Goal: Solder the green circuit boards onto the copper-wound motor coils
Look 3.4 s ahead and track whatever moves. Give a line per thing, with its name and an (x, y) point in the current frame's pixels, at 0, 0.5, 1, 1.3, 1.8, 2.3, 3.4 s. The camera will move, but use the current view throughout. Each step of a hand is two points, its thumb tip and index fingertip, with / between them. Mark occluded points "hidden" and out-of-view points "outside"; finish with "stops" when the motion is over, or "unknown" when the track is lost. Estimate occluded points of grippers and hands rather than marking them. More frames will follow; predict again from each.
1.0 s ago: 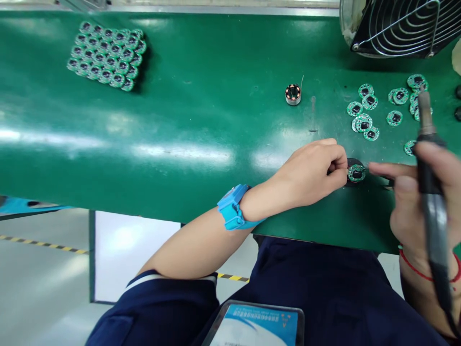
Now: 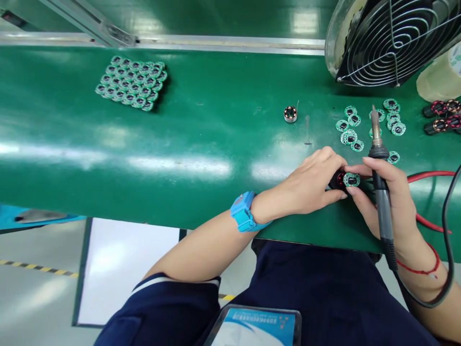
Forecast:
soldering iron: (380, 183) (393, 182) (398, 184) (390, 183) (379, 178) (403, 182) (381, 185)
motor coil with green circuit board attached: (348, 180) (350, 175) (358, 178) (356, 182) (347, 171) (355, 180) (345, 182)
left hand: (343, 194)/(345, 177) (343, 182)/(346, 179) (360, 178)/(366, 169) (357, 176)/(370, 173) (350, 179)/(352, 166) (351, 186)/(367, 173) (341, 184)/(356, 178)
right hand: (349, 192)/(366, 160) (357, 187)/(378, 158) (355, 195)/(375, 173) (350, 194)/(365, 172) (346, 191)/(358, 164) (360, 186)/(387, 157) (352, 185)/(360, 162)

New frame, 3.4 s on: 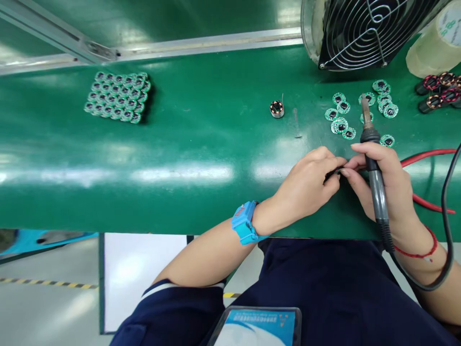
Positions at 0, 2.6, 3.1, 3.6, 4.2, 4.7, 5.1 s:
soldering iron: (375, 171) hidden hidden outside outside outside outside
copper-wound motor coil: (277, 110) (277, 110) (277, 110) (277, 110) (340, 144) (395, 155) (394, 162)
left hand: (336, 174)/(351, 167) (321, 131)/(316, 138) outside (249, 17)/(242, 19) (348, 154)/(351, 133) (414, 191)/(390, 136) (405, 148)/(376, 167)

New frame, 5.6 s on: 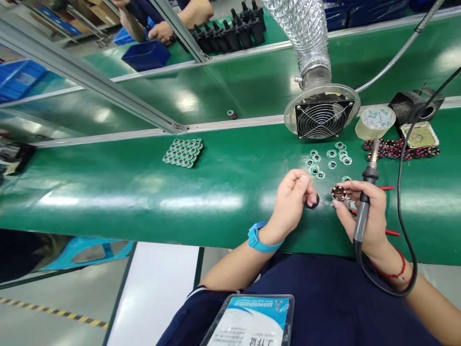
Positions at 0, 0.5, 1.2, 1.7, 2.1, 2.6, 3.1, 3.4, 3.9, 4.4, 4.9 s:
soldering iron: (366, 195) (367, 195) (384, 198) (395, 213) (388, 220) (389, 223) (388, 222) (391, 222) (386, 224) (395, 216) (347, 206)
copper-wound motor coil: (339, 194) (331, 191) (327, 211) (330, 217) hidden hidden hidden hidden (332, 234) (333, 223) (326, 205)
red-handled cutting pliers: (370, 208) (370, 208) (359, 205) (369, 207) (370, 220) (373, 221) (370, 222) (374, 219) (368, 224) (374, 210) (376, 207)
left hand: (309, 176)/(307, 186) (341, 196)/(339, 189) (338, 203)/(337, 213) (341, 209)/(341, 219) (344, 214)/(347, 223) (344, 213)/(348, 224) (346, 213)/(353, 227) (345, 213)/(354, 228) (346, 221)/(355, 239) (339, 218)/(354, 222) (334, 204)/(329, 195)
right hand: (335, 206)/(351, 186) (335, 204)/(351, 180) (358, 208)/(365, 184) (368, 219)/(374, 201) (370, 230)/(366, 210) (373, 226)/(368, 212) (371, 229)/(367, 213) (374, 225)/(370, 211) (370, 231)/(365, 213) (375, 220)/(375, 202) (324, 219)/(326, 200)

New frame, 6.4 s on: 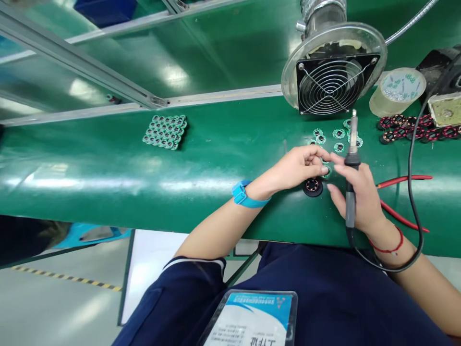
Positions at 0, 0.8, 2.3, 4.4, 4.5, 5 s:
soldering iron: (352, 181) (368, 176) (340, 182) hidden (355, 192) (338, 189)
copper-wound motor coil: (312, 185) (323, 186) (322, 189) stops
round green circuit board: (326, 171) (345, 174) (323, 186) stops
left hand: (330, 171)/(330, 163) (321, 190)/(327, 184) (320, 186)/(321, 188) (314, 183)/(314, 187) stops
right hand: (331, 187)/(332, 168) (339, 188)/(356, 157) (327, 190)/(321, 169) unknown

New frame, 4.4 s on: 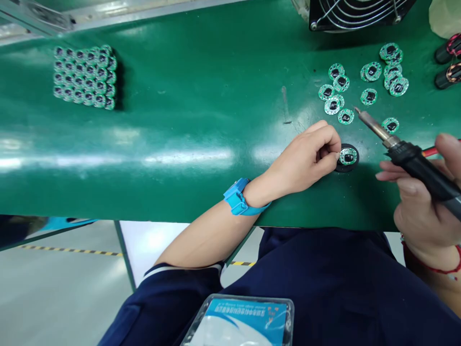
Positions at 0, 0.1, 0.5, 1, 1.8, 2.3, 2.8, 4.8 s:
soldering iron: hidden (421, 168) (373, 162) (381, 176) (412, 172) (415, 181) hidden hidden
left hand: (330, 154)/(333, 160) (331, 155)/(334, 161) (327, 158)/(333, 161) (340, 159)/(339, 161) (328, 155)/(331, 162) stops

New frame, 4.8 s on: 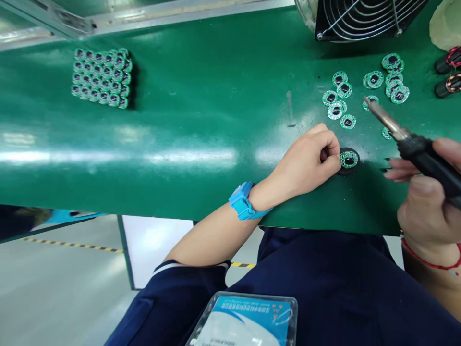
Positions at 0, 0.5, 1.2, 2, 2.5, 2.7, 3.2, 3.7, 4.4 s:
soldering iron: hidden (367, 162) (372, 167) (390, 173) (412, 180) (411, 181) (388, 169) (373, 161) (373, 168)
copper-wound motor coil: (349, 162) (348, 164) (349, 167) (346, 166) (346, 165) (346, 166) (347, 165) (346, 166) (339, 165)
left hand: (329, 158)/(333, 163) (330, 158)/(334, 162) (339, 167)/(340, 171) (330, 164)/(335, 168) (329, 162)/(333, 169) (329, 161)/(333, 168) (329, 161)/(333, 167) (329, 164)/(337, 161) (339, 175)/(348, 158)

